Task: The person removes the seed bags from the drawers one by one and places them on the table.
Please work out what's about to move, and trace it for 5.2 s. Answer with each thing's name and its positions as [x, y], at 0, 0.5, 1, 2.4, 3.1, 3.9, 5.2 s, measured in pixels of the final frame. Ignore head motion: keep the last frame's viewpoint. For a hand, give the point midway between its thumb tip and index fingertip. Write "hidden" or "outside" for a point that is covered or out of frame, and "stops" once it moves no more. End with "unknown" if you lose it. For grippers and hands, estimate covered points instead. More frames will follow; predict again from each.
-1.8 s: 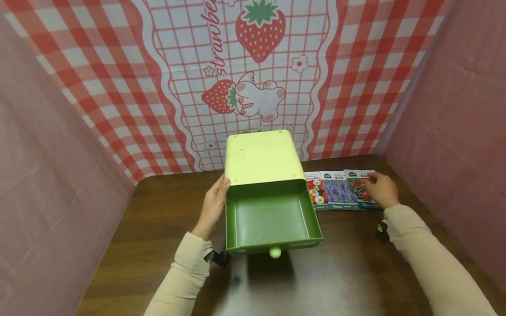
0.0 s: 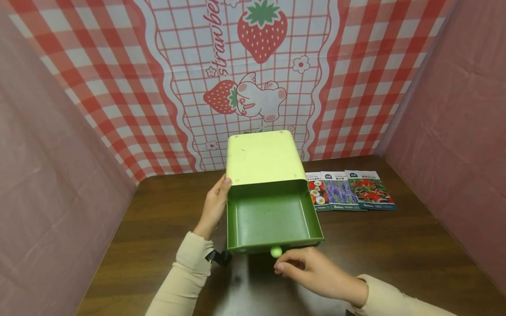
green drawer with round knob: [272, 219] [272, 220] [272, 217] [268, 193] stops
green drawer with round knob: hidden hidden hidden [255, 209] [255, 209] [263, 207] [270, 221]
right hand: [280, 266] [277, 255] [276, 248] [269, 198] [269, 195] [270, 213] [273, 237]

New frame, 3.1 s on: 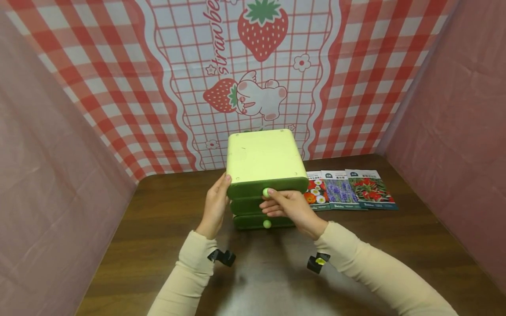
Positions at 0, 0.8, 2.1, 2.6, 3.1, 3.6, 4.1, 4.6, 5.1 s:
green drawer with round knob: [257, 206] [263, 206] [270, 220] [271, 228] stops
right hand: [269, 194] [270, 212] [273, 236] [276, 254] [276, 260] [277, 262] [284, 267] [281, 225] [271, 222]

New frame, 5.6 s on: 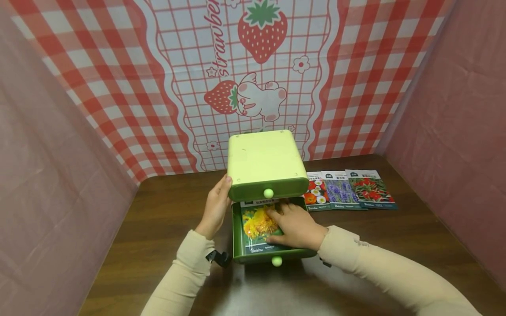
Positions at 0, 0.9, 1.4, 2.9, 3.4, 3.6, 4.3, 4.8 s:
yellow sunflower seed packet: [263, 226] [258, 227] [258, 227] [258, 226] [260, 224] [263, 224] [283, 238] [321, 210]
right hand: [271, 224] [268, 224] [269, 217] [279, 221] [281, 213] [284, 215] [306, 230] [342, 205]

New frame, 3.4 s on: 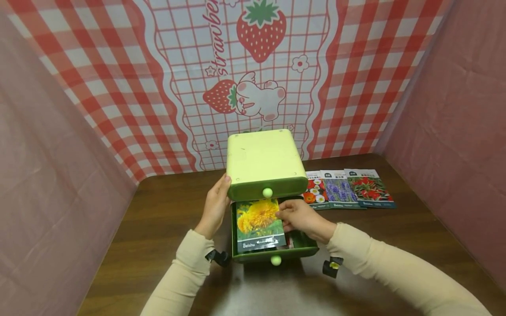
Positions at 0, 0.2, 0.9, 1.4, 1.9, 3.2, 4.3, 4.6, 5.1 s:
yellow sunflower seed packet: [259, 223] [262, 223] [282, 237] [320, 209] [337, 191] [325, 219] [325, 224] [325, 219] [325, 219]
right hand: [280, 212] [283, 214] [305, 229] [341, 204] [353, 190] [339, 215] [342, 221] [340, 206] [318, 195]

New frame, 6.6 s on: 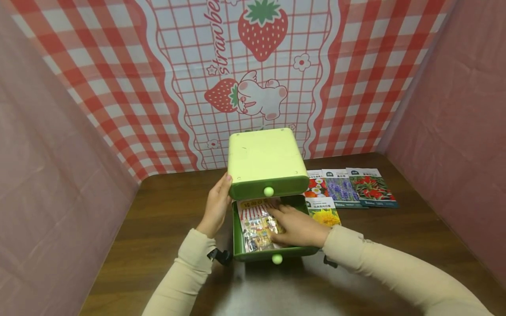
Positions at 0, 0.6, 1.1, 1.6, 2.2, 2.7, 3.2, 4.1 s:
pink illustrated seed packet: [261, 225] [258, 225] [258, 224] [259, 224] [269, 222] [290, 232] [327, 235] [350, 214]
right hand: [273, 221] [272, 215] [281, 209] [279, 217] [289, 207] [310, 220] [342, 218] [371, 211]

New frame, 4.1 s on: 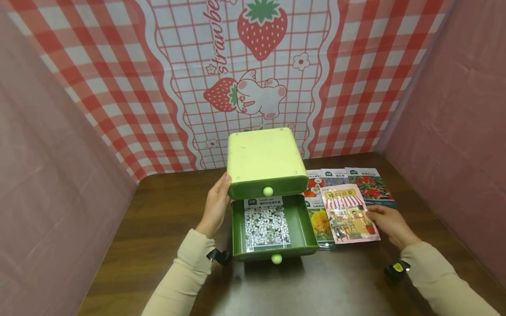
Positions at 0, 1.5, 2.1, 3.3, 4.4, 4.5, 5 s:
pink illustrated seed packet: [349, 213] [357, 221] [354, 217] stops
white flower seed packet: [266, 225] [266, 225] [266, 225] [264, 225] [258, 225] stops
right hand: [369, 210] [378, 221] [349, 193] [277, 224] [273, 214] [273, 211] [280, 202]

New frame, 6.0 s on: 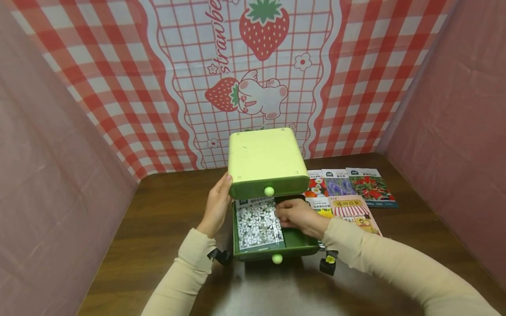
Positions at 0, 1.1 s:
white flower seed packet: [259, 223] [279, 218]
right hand: [280, 210] [299, 206]

